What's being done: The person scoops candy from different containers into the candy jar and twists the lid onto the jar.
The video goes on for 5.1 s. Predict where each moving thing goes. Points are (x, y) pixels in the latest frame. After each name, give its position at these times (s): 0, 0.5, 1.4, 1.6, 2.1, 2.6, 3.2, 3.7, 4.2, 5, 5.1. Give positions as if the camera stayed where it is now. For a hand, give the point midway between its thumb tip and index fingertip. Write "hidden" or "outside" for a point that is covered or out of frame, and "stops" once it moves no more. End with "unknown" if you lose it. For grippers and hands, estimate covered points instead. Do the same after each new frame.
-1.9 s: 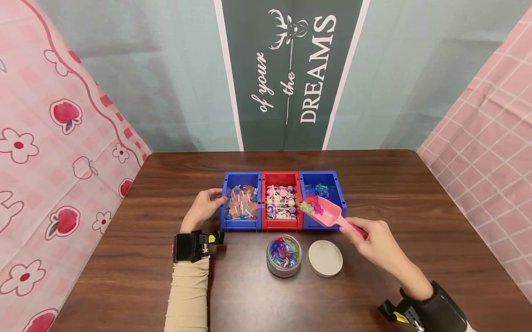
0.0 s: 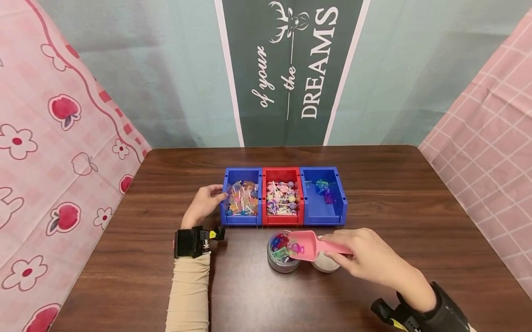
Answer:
pink plastic scoop: (314, 245) (322, 241) (321, 240) (325, 232) (339, 214) (333, 205) (328, 208) (325, 204) (327, 197) stops
right hand: (329, 253) (338, 249) (338, 250) (343, 242) (357, 221) (350, 214) (347, 217) (342, 213) (339, 213) stops

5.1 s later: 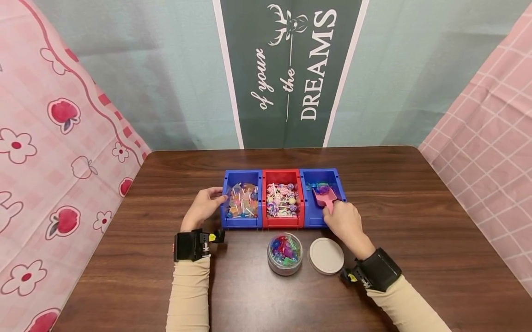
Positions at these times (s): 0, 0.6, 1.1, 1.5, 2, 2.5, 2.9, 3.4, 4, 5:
pink plastic scoop: (326, 197) (326, 197) (328, 198) (329, 198) (329, 200) (332, 202) (332, 207) (323, 228) (317, 247) (311, 247)
scoopful of purple and blue candies: (322, 190) (323, 190) (324, 191) (324, 191) (324, 192) (323, 193) (321, 197) (303, 221) (294, 245) (284, 246)
right hand: (338, 216) (336, 216) (339, 217) (342, 219) (342, 219) (348, 220) (351, 226) (346, 244) (337, 257) (329, 257)

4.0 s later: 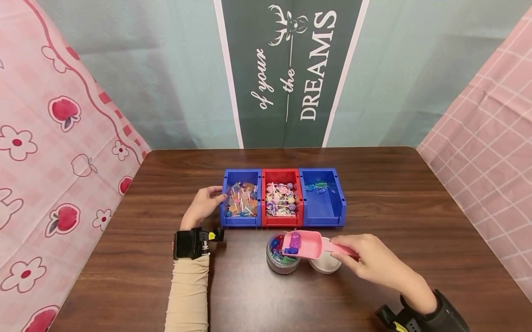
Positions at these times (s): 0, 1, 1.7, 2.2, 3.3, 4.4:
pink plastic scoop: (316, 245) (310, 246) (321, 247) (319, 248) (333, 205) (329, 208)
right hand: (335, 255) (328, 256) (341, 258) (340, 258) (350, 212) (347, 223)

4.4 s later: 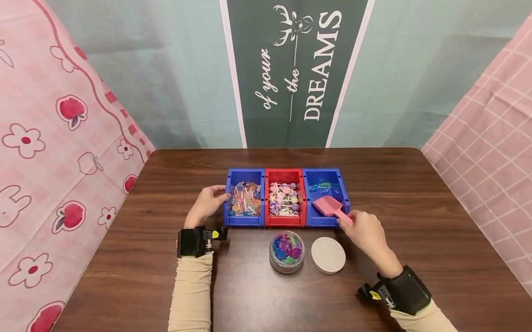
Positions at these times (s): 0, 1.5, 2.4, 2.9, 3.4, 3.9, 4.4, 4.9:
left hand: (232, 192) (232, 192) (260, 201) (283, 244) (290, 252) (290, 253) (292, 252) (294, 251)
right hand: (351, 224) (359, 251) (340, 263) (334, 260) (332, 260) (332, 260) (332, 258) (333, 252)

